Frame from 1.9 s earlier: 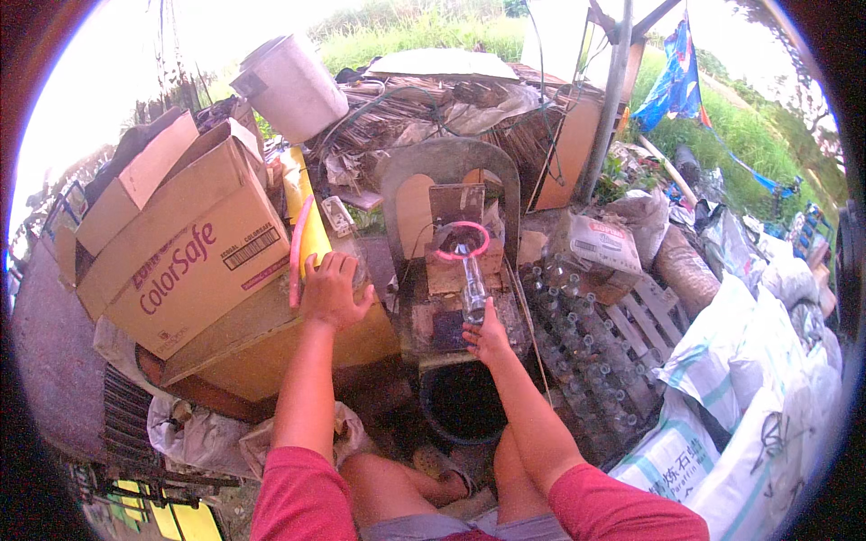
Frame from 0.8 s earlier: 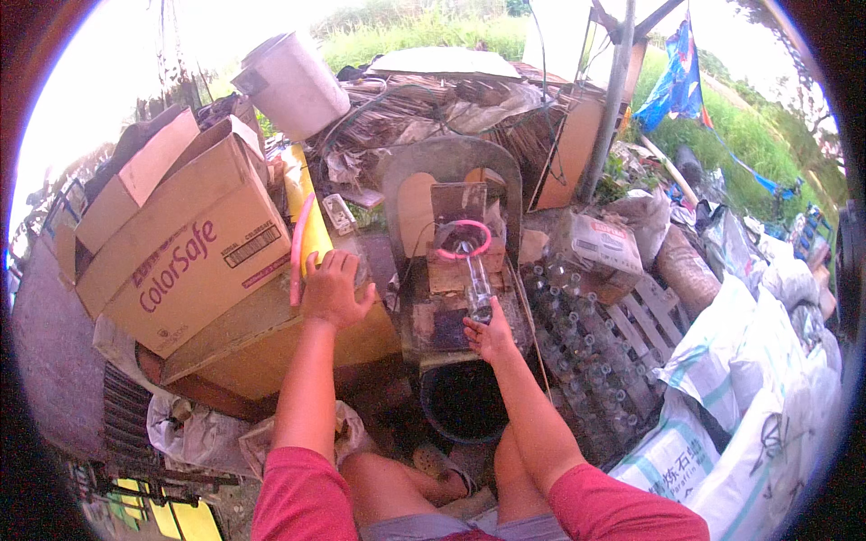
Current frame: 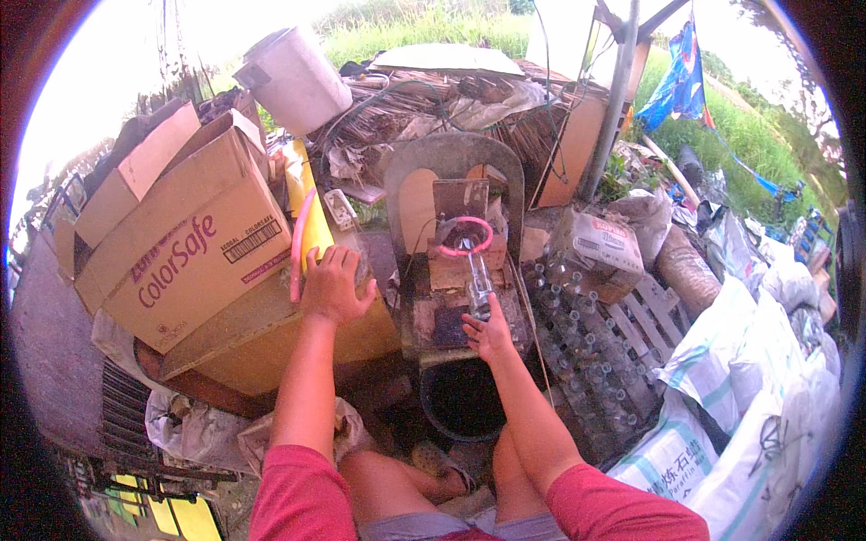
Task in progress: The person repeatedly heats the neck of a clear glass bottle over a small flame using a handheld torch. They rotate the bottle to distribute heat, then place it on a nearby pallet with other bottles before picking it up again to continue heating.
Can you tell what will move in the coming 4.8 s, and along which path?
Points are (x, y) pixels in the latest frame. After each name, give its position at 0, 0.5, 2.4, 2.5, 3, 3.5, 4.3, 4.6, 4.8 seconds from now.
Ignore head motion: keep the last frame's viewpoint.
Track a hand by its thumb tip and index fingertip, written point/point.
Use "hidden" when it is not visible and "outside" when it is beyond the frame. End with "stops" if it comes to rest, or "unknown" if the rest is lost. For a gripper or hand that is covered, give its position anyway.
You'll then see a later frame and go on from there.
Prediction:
clear glass bottle: (479, 284) (477, 284) (485, 357) (482, 354) (481, 359) (488, 353) (605, 394) (651, 414) (687, 417)
left hand: (370, 283)/(357, 259) (370, 283)/(356, 258) (372, 286)/(357, 260) (372, 283)/(357, 258) (371, 281)/(357, 256) (431, 375)/(416, 349) (595, 447)/(593, 408) (626, 461)/(627, 414) (599, 457)/(598, 418)
right hand: (489, 294)/(481, 304) (489, 294)/(478, 307) (495, 393)/(493, 400) (487, 392)/(486, 399) (485, 394)/(485, 399) (514, 407)/(494, 390) (605, 433)/(625, 402) (649, 425)/(661, 416) (686, 409)/(698, 407)

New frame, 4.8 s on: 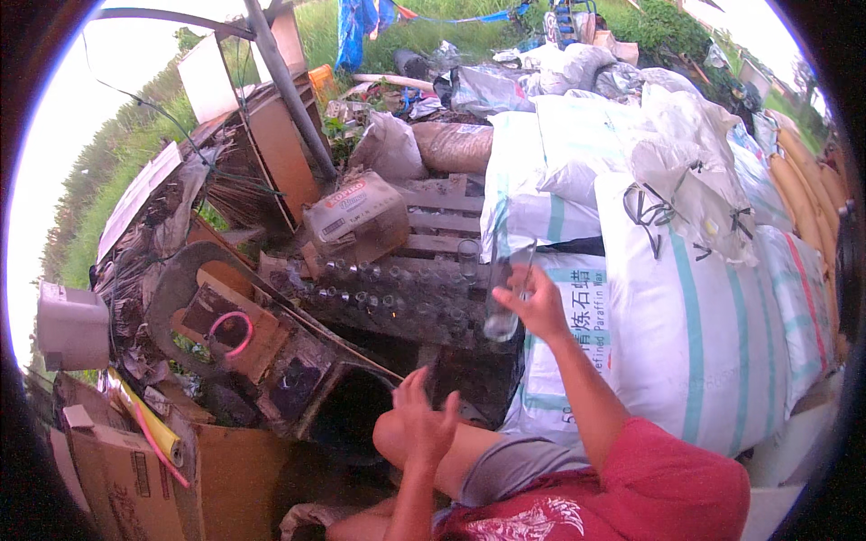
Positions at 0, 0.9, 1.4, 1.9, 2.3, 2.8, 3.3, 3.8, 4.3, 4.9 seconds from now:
clear glass bottle: (507, 293) (488, 290) (488, 300) (490, 304) (487, 294) hidden hidden hidden hidden hidden
clear glass bottle: hidden (487, 330) (487, 330) (487, 330) (487, 330) (484, 326) (401, 384) (338, 494) (351, 489) (348, 486)
long thin wooden stick: (341, 346) (341, 346) (341, 346) (341, 346) (341, 346) (341, 346) (341, 346) (346, 345) (360, 322) (368, 395)
left hand: (456, 400)/(420, 375) (359, 515)/(344, 515) (359, 512)/(346, 515) (359, 512)/(348, 514) (355, 512)/(345, 511) (360, 520)/(344, 515) (423, 447)/(352, 410) (361, 510)/(341, 502) (366, 503)/(354, 496) (361, 499)/(353, 494)
right hand: (492, 295)/(513, 274) (484, 308)/(486, 281) (486, 316)/(486, 288) (496, 319)/(493, 290) (501, 309)/(507, 296) (486, 323)/(489, 310) (310, 362)/(337, 345) (342, 353)/(358, 333) (401, 347)/(401, 345) (380, 400)/(390, 398)

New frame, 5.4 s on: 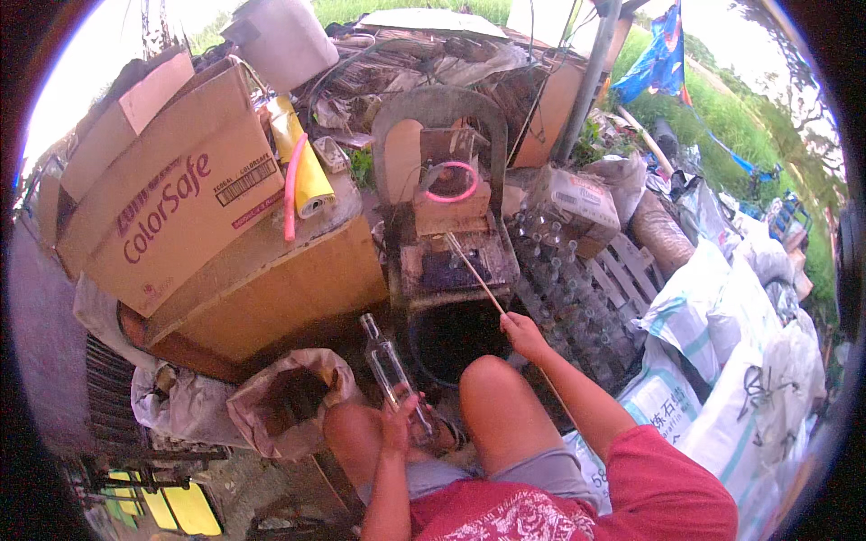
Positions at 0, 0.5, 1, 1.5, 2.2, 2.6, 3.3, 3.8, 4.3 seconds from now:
clear glass bottle: (395, 380) (399, 380) (387, 380) (390, 379) (387, 379) (390, 380) (410, 358) (492, 270) (462, 220)
long thin wooden stick: (511, 327) (518, 370) (491, 349) (577, 279) (528, 283) (535, 288) (561, 265) stops
small glass bottle neck piece: (452, 245) (461, 341) hidden hidden hidden hidden hidden hidden hidden
left hand: (414, 397)/(405, 386) (415, 398)/(408, 386) (406, 395)/(402, 385) (409, 396)/(401, 383) (410, 396)/(401, 385) (414, 398)/(404, 386) (411, 371)/(425, 362) (448, 289)/(415, 263) (239, 253)/(228, 251)
right hand: (501, 315)/(503, 330) (519, 376)/(522, 382) (483, 357)/(490, 363) (582, 316)/(571, 312) (513, 266)/(529, 263) (527, 322)/(529, 326) (530, 313)/(545, 301) (502, 316)/(525, 303) (458, 235)/(485, 236)

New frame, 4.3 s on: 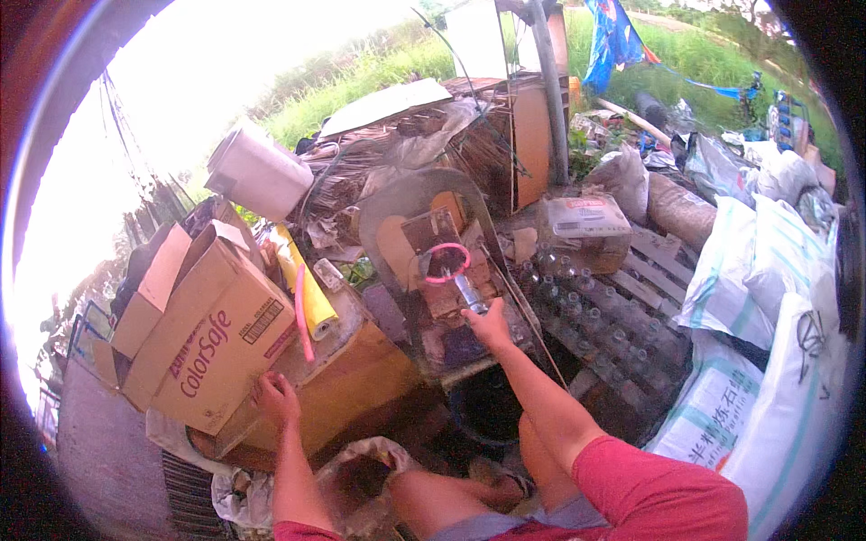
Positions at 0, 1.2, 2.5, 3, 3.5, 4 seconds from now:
left hand: (279, 374)/(269, 373) (371, 327)/(362, 305) (368, 328)/(360, 312) stops
right hand: (461, 311)/(491, 302) (476, 299)/(486, 316) (482, 303)/(483, 320) (476, 307)/(485, 317) (468, 315)/(494, 313) (464, 318)/(498, 312)

